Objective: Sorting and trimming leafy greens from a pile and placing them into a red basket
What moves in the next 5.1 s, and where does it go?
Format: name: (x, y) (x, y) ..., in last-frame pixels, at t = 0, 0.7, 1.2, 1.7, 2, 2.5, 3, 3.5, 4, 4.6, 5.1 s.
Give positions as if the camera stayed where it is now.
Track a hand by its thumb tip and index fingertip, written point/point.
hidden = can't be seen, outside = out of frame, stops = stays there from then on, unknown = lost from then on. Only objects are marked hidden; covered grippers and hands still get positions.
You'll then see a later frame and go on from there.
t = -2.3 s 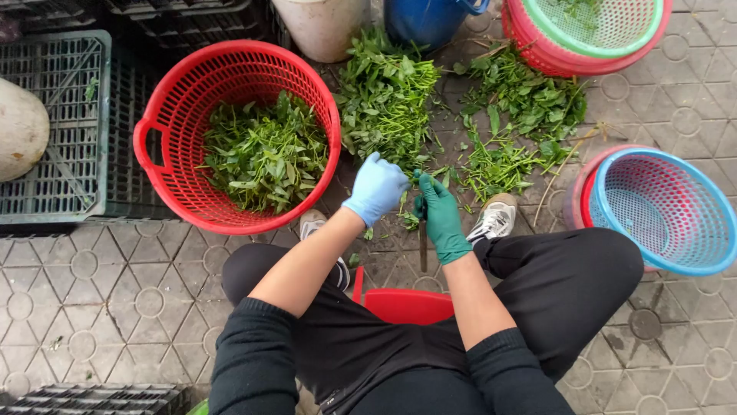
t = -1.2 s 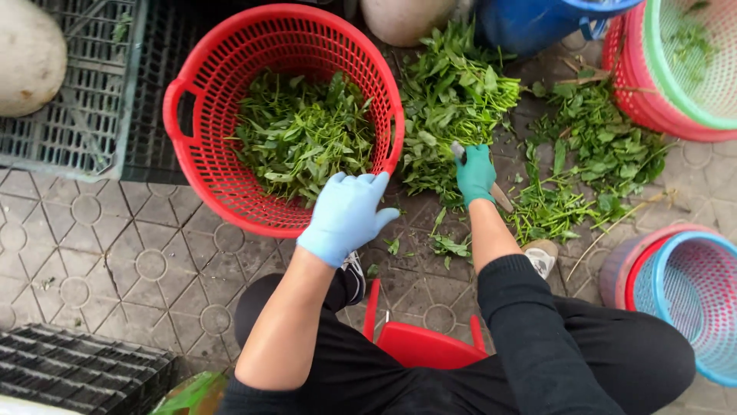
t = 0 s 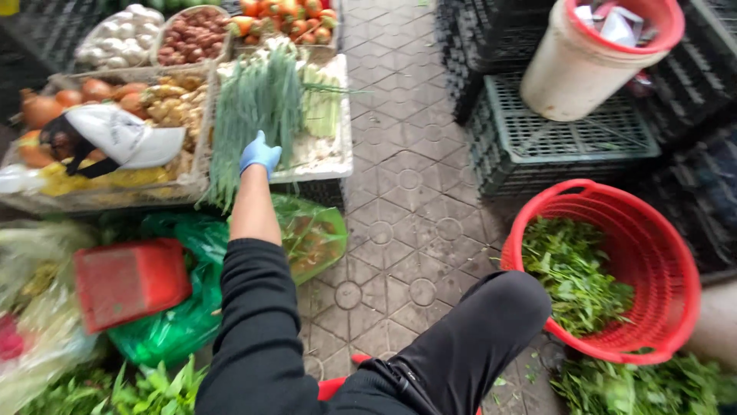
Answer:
leafy green sprig: hidden hidden outside outside outside outside outside outside (646, 343) hidden hidden
left hand: (283, 146)/(263, 127) (410, 175)/(407, 157) (655, 411)/(674, 409) outside outside outside outside outside (639, 364)/(671, 341) (619, 414)/(648, 404) outside

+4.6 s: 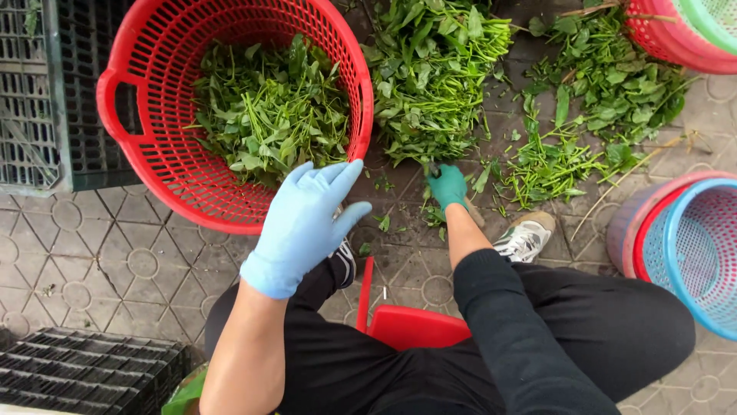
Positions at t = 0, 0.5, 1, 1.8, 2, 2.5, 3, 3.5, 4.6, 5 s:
small knife with brown handle: (454, 194) (451, 206) (481, 203) (448, 254) (451, 255) (450, 233) (473, 166) (491, 132) (472, 252) (460, 241)
leafy green sprig: (424, 156) (419, 226) (412, 202) (427, 206) (418, 211) (426, 234) (287, 131) hidden hidden hidden
leafy green sprig: hidden hidden hidden hidden hidden hidden hidden (430, 116) (430, 184) (428, 186)
left hand: (367, 210)/(362, 166) (408, 195)/(430, 181) (395, 181)/(395, 174) (417, 190)/(415, 183) (401, 181)/(391, 181) (405, 209)/(401, 217) (295, 176)/(267, 145) (339, 188)/(323, 151) (431, 182)/(430, 167) (421, 190)/(425, 177)
right hand: (429, 178)/(437, 175) (425, 213)/(433, 204) (459, 192)/(468, 189) (485, 193)/(450, 179) (460, 199)/(455, 179) (472, 170)/(463, 180) (461, 149)/(470, 147) (452, 117)/(459, 120) (506, 196)/(464, 184) (488, 185)/(469, 171)

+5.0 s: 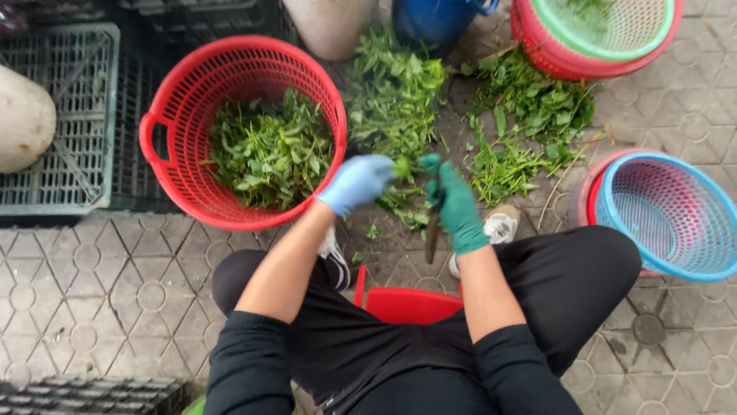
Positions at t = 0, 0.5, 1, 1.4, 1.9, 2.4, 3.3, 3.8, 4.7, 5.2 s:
small knife with brown handle: (434, 219) (435, 211) (420, 192) (445, 183) (430, 217) (447, 220) (425, 212) (440, 204) (431, 232) (438, 216)
leafy green sprig: (398, 169) (276, 127) hidden hidden hidden hidden hidden hidden hidden hidden
leafy green sprig: hidden (403, 203) (401, 200) (408, 182) (401, 168) (290, 163) hidden hidden hidden hidden
leafy green sprig: hidden hidden hidden hidden hidden hidden (389, 186) (409, 179) hidden hidden
handful of trimmed greens: hidden hidden hidden hidden hidden hidden hidden (264, 147) (264, 147) (268, 124)
left hand: (395, 178)/(397, 169) (323, 173)/(308, 141) (352, 186)/(340, 153) (403, 196)/(395, 179) (396, 182)/(396, 179) (300, 175)/(278, 175) (280, 136)/(261, 121) (412, 187)/(406, 182) (265, 185)/(241, 150) (256, 149)/(257, 140)
right hand: (446, 166)/(431, 160) (427, 209)/(426, 206) (409, 199)/(413, 197) (416, 185)/(420, 178) (436, 171)/(425, 167) (460, 190)/(450, 192) (416, 190)/(419, 193) (434, 173)/(426, 177) (437, 195)/(428, 204) (437, 186)/(432, 195)

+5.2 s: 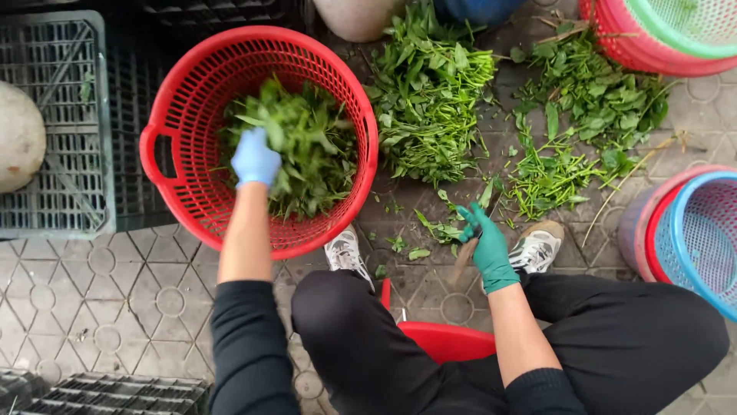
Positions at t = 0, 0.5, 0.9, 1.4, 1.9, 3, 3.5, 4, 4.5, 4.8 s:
small knife with brown handle: (472, 239) (526, 358) outside (491, 237) (516, 199) (457, 220) (493, 201) (487, 261) (492, 224) (457, 232)
white cigarette butt: hidden hidden hidden (448, 225) (550, 156) stops
handful of trimmed greens: (280, 121) (282, 142) (282, 142) (282, 142) (282, 142) hidden hidden hidden hidden hidden
bunch of untrimmed greens: hidden hidden hidden (432, 160) (432, 160) (419, 199) (425, 206) stops
leafy green sprig: hidden hidden hidden hidden hidden hidden (412, 198) (416, 187) (344, 186) hidden
left hand: (268, 151)/(268, 140) (283, 174)/(253, 132) (353, 201)/(337, 171) (380, 183)/(369, 152) (373, 194)/(362, 161) (380, 205)/(368, 176) (392, 200)/(387, 179) (432, 193)/(428, 191) (376, 187)/(378, 186) (364, 212)/(345, 174)
right hand: (474, 205)/(466, 214) (563, 302)/(541, 331) (521, 299)/(491, 299) (461, 245)/(457, 235) (505, 177)/(510, 172) (445, 226)/(452, 223) (472, 195)/(470, 194) (503, 212)/(469, 210) (529, 187)/(502, 197) (443, 232)/(453, 233)

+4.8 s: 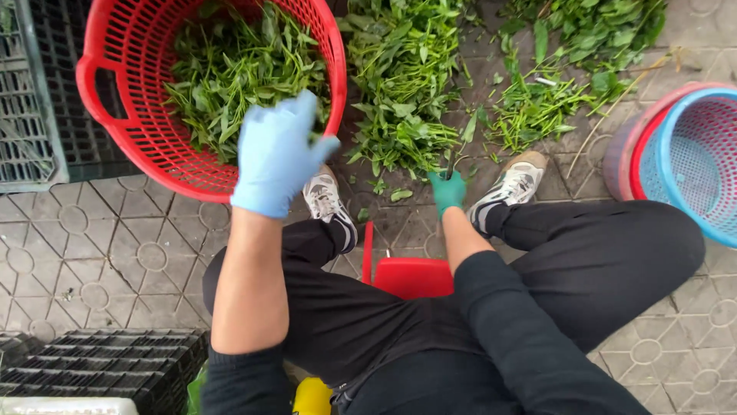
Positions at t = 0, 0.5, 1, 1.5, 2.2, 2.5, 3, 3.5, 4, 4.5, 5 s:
small knife with brown handle: (444, 173) (453, 159) (450, 196) (457, 166) (455, 150) (483, 142) (444, 187) (475, 158) (417, 163) (486, 153) (437, 198)
leafy green sprig: hidden (413, 158) (412, 130) (257, 99) hidden hidden hidden hidden hidden hidden hidden
leafy green sprig: hidden hidden hidden hidden (413, 142) (417, 128) (409, 127) (307, 114) hidden hidden hidden
left hand: (334, 143)/(308, 99) (385, 140)/(387, 111) (411, 130)/(404, 131) (309, 111)/(281, 91) (351, 126)/(345, 102) (406, 140)/(401, 131) (405, 126)/(399, 127) (330, 106)/(338, 115) (284, 85)/(254, 57) (410, 135)/(409, 118) (403, 129)/(396, 132)
right hand: (430, 174)/(440, 175) (431, 157)/(439, 158) (467, 140)/(444, 128) (478, 120)/(464, 124) (439, 147)/(443, 145) (459, 134)/(461, 132) (444, 134)/(436, 125) (521, 117)/(480, 123) (414, 171)/(418, 172) (457, 155)/(459, 138) (428, 146)/(425, 124)

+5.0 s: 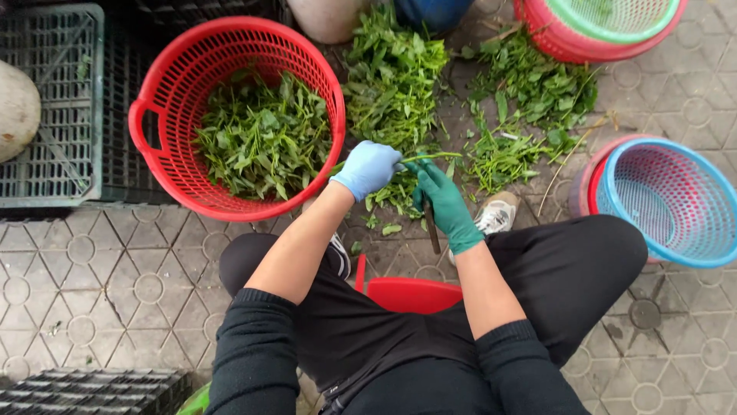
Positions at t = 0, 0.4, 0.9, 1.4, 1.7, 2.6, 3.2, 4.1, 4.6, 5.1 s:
small knife with brown handle: (428, 217) (446, 186) (451, 183) (442, 180) (441, 178) (439, 200) (440, 199) (415, 203) (418, 179) (436, 202)
leafy green sprig: (401, 160) (350, 161) hidden hidden hidden hidden hidden hidden hidden hidden
leafy green sprig: hidden hidden hidden (394, 169) (384, 177) (389, 162) (318, 162) hidden hidden hidden
left hand: (398, 165)/(392, 167) (366, 165)/(367, 169) (332, 168)/(318, 134) (355, 166)/(344, 138) (377, 168)/(372, 144) (407, 154)/(408, 156) (360, 144)/(357, 147) (351, 170)/(344, 145) (357, 175)/(352, 156) (354, 156)/(344, 139)
right hand: (419, 170)/(416, 155) (473, 150)/(461, 153) (445, 182)/(446, 182) (428, 179)/(431, 177) (422, 178)/(424, 172) (437, 151)/(429, 143) (459, 159)/(453, 168) (412, 205)/(414, 203) (412, 176)/(416, 174) (435, 195)/(432, 199)

